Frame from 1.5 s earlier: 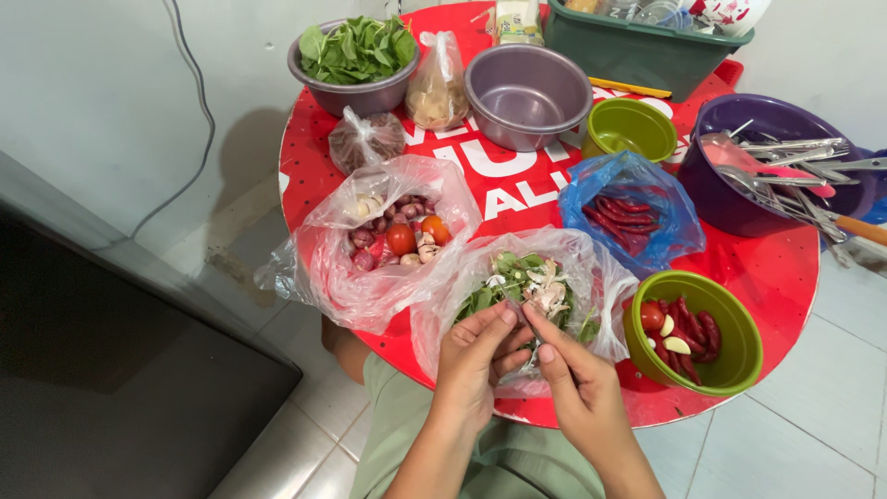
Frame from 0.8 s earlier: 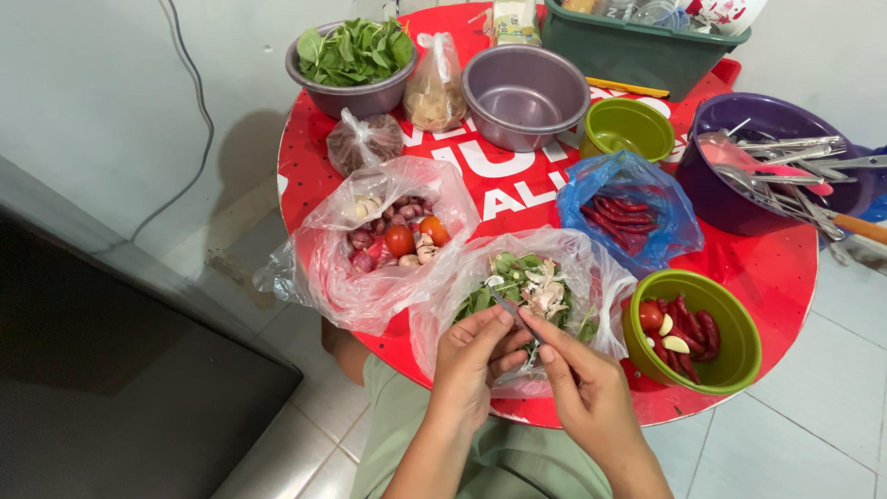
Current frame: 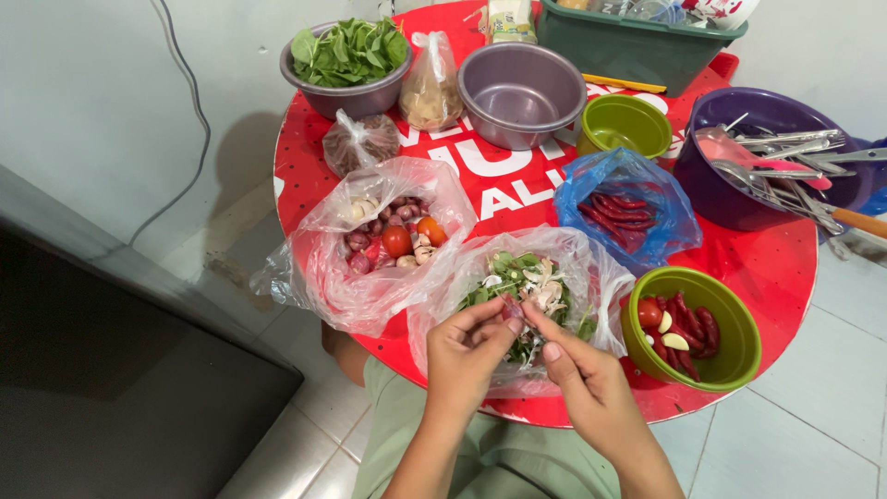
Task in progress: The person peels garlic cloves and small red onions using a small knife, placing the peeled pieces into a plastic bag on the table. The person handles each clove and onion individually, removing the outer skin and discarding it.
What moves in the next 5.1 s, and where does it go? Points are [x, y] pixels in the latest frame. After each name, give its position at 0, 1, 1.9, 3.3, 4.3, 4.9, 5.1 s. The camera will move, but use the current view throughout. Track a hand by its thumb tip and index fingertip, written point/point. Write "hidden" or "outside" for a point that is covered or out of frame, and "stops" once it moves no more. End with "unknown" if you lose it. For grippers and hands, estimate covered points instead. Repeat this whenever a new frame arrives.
small knife with red handle: [535, 334] [533, 332] [535, 332] [541, 334] [567, 327] [572, 321] [553, 330]
right hand: [549, 353]/[533, 314] [547, 348]/[533, 313] [549, 349]/[537, 309] [544, 355]/[538, 308] [573, 334]/[561, 302] [570, 336]/[572, 289] [558, 333]/[541, 304]

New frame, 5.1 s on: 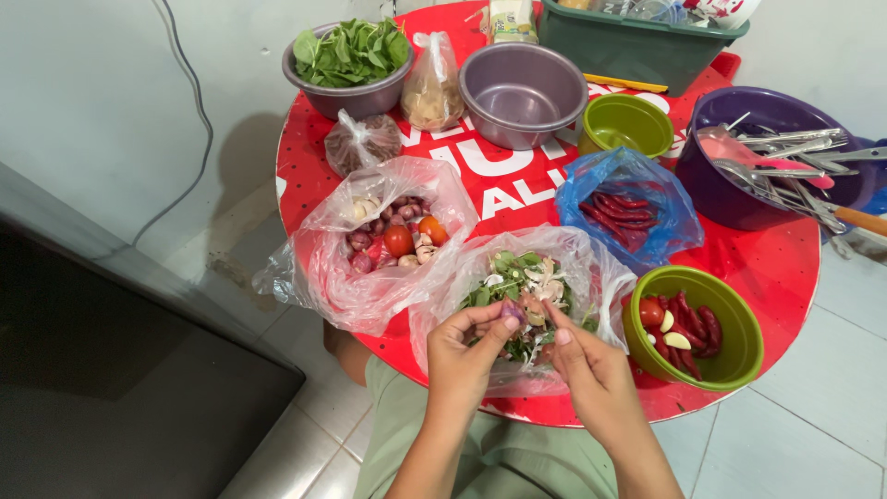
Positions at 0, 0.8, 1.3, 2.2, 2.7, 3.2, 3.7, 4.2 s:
right hand: [560, 331]/[542, 303] [555, 334]/[542, 303] [557, 338]/[543, 301] [549, 344]/[537, 306] [548, 343]/[534, 306] [549, 347]/[536, 309] [566, 339]/[551, 302] [548, 344]/[537, 301]

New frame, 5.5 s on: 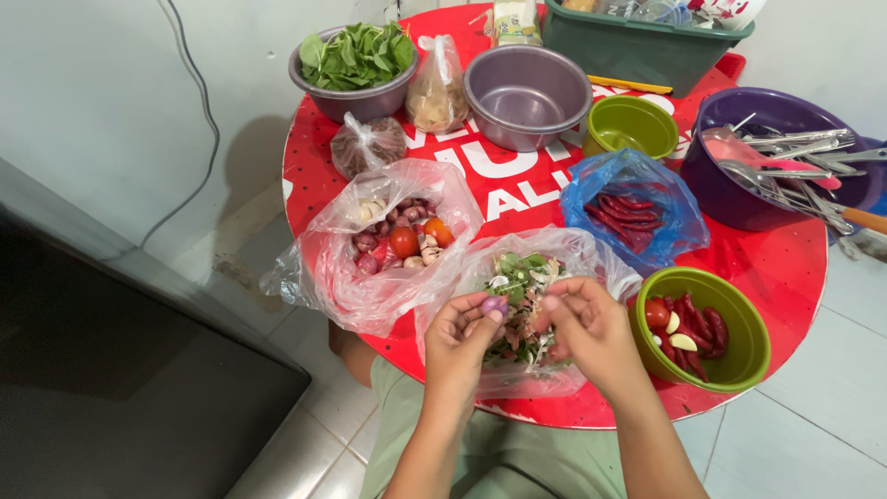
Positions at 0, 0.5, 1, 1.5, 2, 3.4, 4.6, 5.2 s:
small knife with red handle: hidden [536, 323] [533, 324] [540, 328] [538, 327] [513, 298] [551, 293] [676, 290]
small red onion: [495, 306] [510, 312] [511, 313] [512, 311] [515, 313] [510, 308] [493, 297] [632, 298]
left hand: [494, 312]/[488, 296] [510, 318]/[506, 301] [514, 321]/[510, 307] [515, 318]/[511, 301] [519, 323]/[513, 309] [509, 316]/[503, 299] [481, 302]/[495, 281] [621, 307]/[619, 288]
right hand: [553, 303]/[548, 296] [552, 342]/[533, 301] [542, 337]/[530, 304] [554, 343]/[536, 305] [544, 341]/[531, 308] [528, 321]/[521, 298] [553, 303]/[546, 269] [661, 304]/[666, 278]

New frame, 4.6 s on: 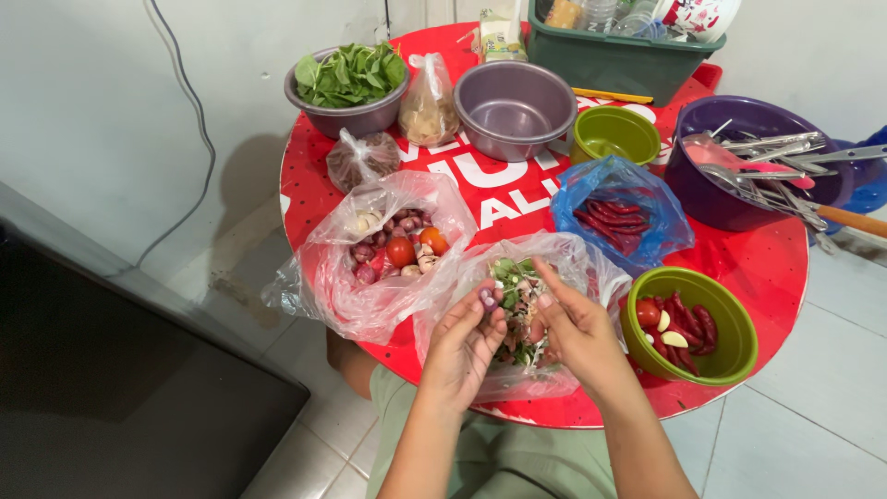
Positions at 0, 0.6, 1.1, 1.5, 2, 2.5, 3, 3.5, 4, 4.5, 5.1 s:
small knife with red handle: [545, 294] [665, 288] [705, 297] [624, 305] [540, 292] [532, 289] [548, 298] [545, 320] [542, 326] [542, 324] [538, 317]
small red onion: [488, 299] [620, 298] [634, 312] [646, 324] [661, 340] stops
small red onion: hidden hidden hidden hidden hidden hidden [500, 285] [520, 301] stops
left hand: [476, 305]/[489, 285] [613, 306]/[610, 288] [666, 318]/[666, 298] [586, 301]/[588, 288] [479, 296]/[479, 284] [378, 263]/[380, 258] [492, 287]/[494, 280] [520, 310]/[516, 291] [517, 309]/[518, 305] [520, 313]/[522, 308] [523, 314]/[519, 306]
right hand: [546, 304]/[539, 271] [651, 302]/[655, 277] [693, 313]/[698, 292] [606, 297]/[605, 286] [514, 292]/[526, 294] [510, 287]/[521, 293] [567, 293]/[530, 279] [553, 333]/[538, 296] [556, 342]/[536, 305] [561, 345]/[541, 309] [546, 328]/[533, 302]

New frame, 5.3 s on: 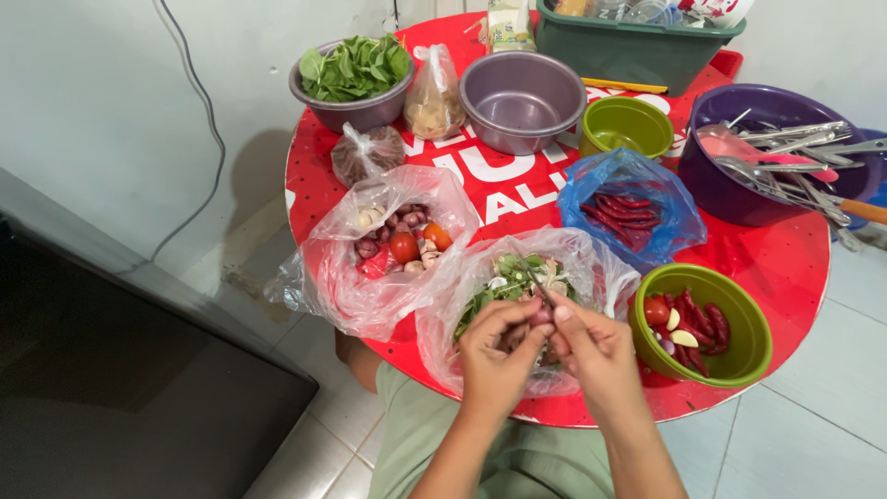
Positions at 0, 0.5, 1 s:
small red onion: [539, 317] [517, 298] [518, 303]
left hand: [539, 329]/[533, 305] [514, 309]/[514, 285] [523, 318]/[513, 289]

